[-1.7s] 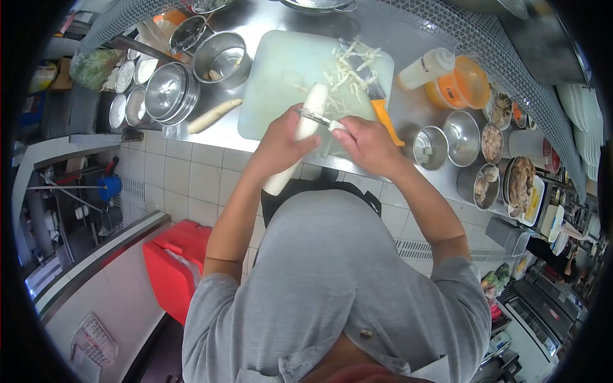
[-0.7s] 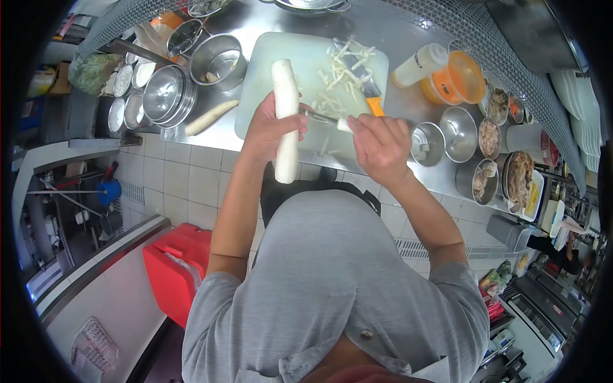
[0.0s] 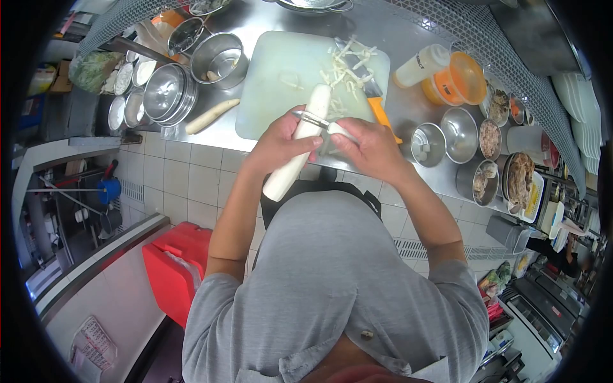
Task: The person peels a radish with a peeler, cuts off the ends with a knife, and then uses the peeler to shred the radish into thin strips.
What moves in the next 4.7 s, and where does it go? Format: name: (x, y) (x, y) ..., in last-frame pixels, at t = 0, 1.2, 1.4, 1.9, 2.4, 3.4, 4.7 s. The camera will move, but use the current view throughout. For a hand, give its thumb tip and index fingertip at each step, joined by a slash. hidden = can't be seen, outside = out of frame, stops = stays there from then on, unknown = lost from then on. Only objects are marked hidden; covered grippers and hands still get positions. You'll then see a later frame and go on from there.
long peeled white radish: (302, 146) (289, 153) (295, 152) (291, 147) (289, 151) (293, 151) (303, 151)
white-handled peeler: (332, 127) (347, 114) (348, 101) (345, 107) (344, 112) (337, 126) (341, 83)
left hand: (320, 140)/(319, 115) (309, 147)/(312, 128) (314, 150)/(314, 127) (305, 144)/(297, 118) (308, 146)/(307, 130) (301, 137)/(318, 129) (308, 124)/(326, 125)
right hand: (334, 139)/(337, 129) (347, 126)/(352, 117) (349, 110)/(355, 104) (345, 116)/(355, 115) (343, 123)/(354, 114) (339, 135)/(347, 130) (337, 90)/(339, 96)

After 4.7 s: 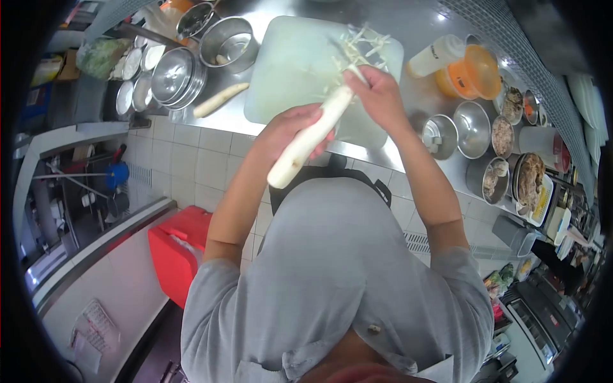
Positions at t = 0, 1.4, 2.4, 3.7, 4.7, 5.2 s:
long peeled white radish: (311, 136) (319, 140) (237, 134) (275, 135) (275, 143) (283, 130)
white-handled peeler: (352, 68) (355, 100) (340, 81) (323, 89) (350, 83) (342, 97)
left hand: (317, 109)/(336, 111) (295, 175)/(301, 153) (239, 145)/(251, 121) (289, 146)/(283, 113) (284, 164)/(283, 128) (284, 151)/(273, 116)
right hand: (348, 75)/(350, 81) (365, 95)/(361, 122) (343, 85)/(353, 81) (332, 100)/(344, 92) (354, 94)/(364, 97) (347, 109)/(359, 109)

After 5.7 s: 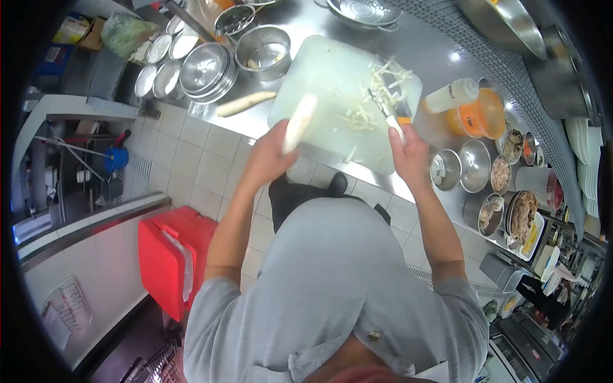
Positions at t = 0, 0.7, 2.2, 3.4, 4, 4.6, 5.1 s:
long peeled white radish: (293, 134) (316, 90) stops
short tapered yellowish radish: (244, 102) (253, 98) (331, 118) (336, 107) (355, 99) (366, 98) (370, 112)
white-handled peeler: (391, 120) (384, 112) (373, 101) (379, 111) (385, 121) (366, 139) (400, 104)
orange-handled knife: (403, 112) (403, 112) (377, 145) (409, 105) stops
left hand: (296, 152)/(290, 123) (244, 110)/(243, 98) (324, 130)/(320, 120) (327, 93)/(349, 102) (339, 89)/(362, 96) (350, 84)/(375, 96) (349, 97)/(375, 110)
right hand: (385, 131)/(391, 131) (386, 126)/(393, 116) (380, 172)/(386, 157) (383, 121)/(388, 121) (391, 133)/(396, 125) (369, 151)/(375, 140) (400, 111)/(402, 112)

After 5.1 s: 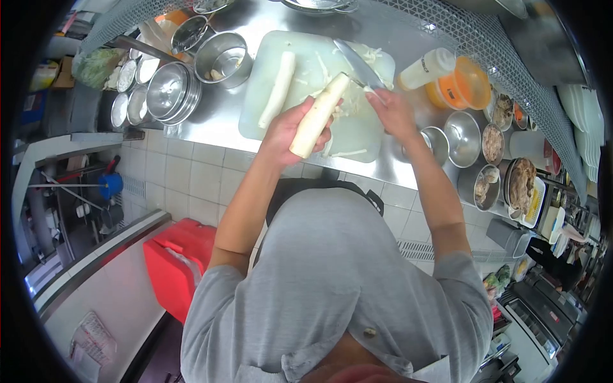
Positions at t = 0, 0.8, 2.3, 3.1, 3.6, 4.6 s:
short tapered yellowish radish: (319, 115) (310, 92) (326, 109) (315, 116) (328, 127) (347, 97)
white-handled peeler: (368, 89) (373, 119) (333, 149) (368, 97) (369, 96) (376, 119)
left hand: (306, 96)/(338, 102) (301, 76)/(316, 83) (313, 89)/(342, 93) (301, 99)/(326, 104) (311, 105)/(332, 116) (370, 112)/(381, 112)
right hand: (370, 96)/(373, 96) (376, 130)/(384, 124) (336, 161)/(344, 148) (369, 106)/(370, 109) (369, 107)/(374, 108) (390, 118)/(357, 138)

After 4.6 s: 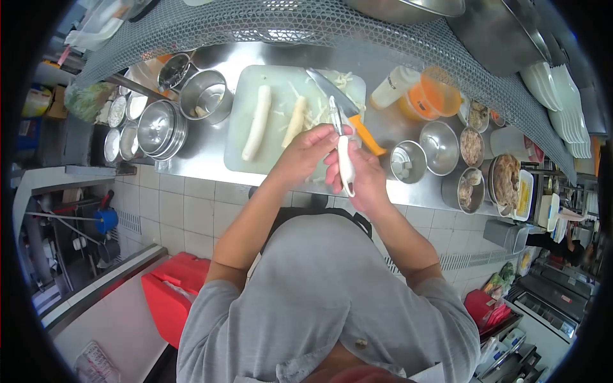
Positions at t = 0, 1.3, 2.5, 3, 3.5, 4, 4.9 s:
white-handled peeler: (342, 142) (331, 169) (340, 169) stops
left hand: (336, 136)/(349, 134) (297, 130)/(295, 125) (319, 155)/(323, 147) (324, 156)/(321, 149) (326, 154)/(320, 145) (321, 151)/(321, 144) (319, 160)/(318, 147)
right hand: (355, 139)/(328, 161) (342, 167)/(323, 189) (354, 166)/(330, 194) (352, 166)/(330, 195) (351, 165)/(345, 200) (349, 167)/(346, 205) (341, 178)/(344, 186)

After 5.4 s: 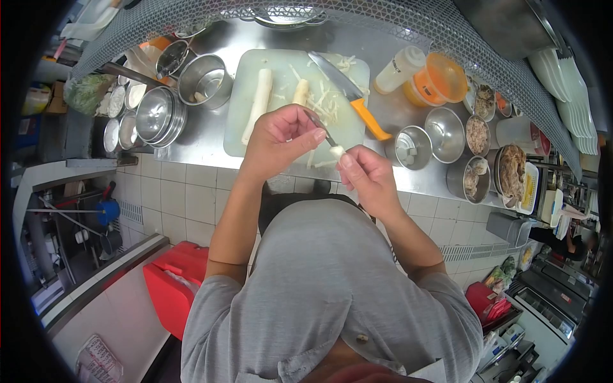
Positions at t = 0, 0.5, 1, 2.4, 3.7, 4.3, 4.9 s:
short tapered yellowish radish: (301, 94) (301, 94) (300, 110) (308, 125) (296, 109) (291, 103) (283, 109)
white-handled peeler: (336, 149) (343, 133) (348, 117) (344, 112) (341, 136) (361, 134) (316, 131)
left hand: (319, 134)/(317, 127) (300, 119)/(289, 106) (305, 111)/(300, 107) (295, 108)/(317, 108) (284, 100)/(307, 100) (292, 114)/(283, 100) (321, 130)/(328, 140)
right hand: (343, 158)/(340, 169) (347, 148)/(345, 141) (355, 124)/(353, 123) (348, 122)/(352, 117) (347, 147)/(351, 142) (361, 149)/(367, 148) (353, 129)/(358, 125)

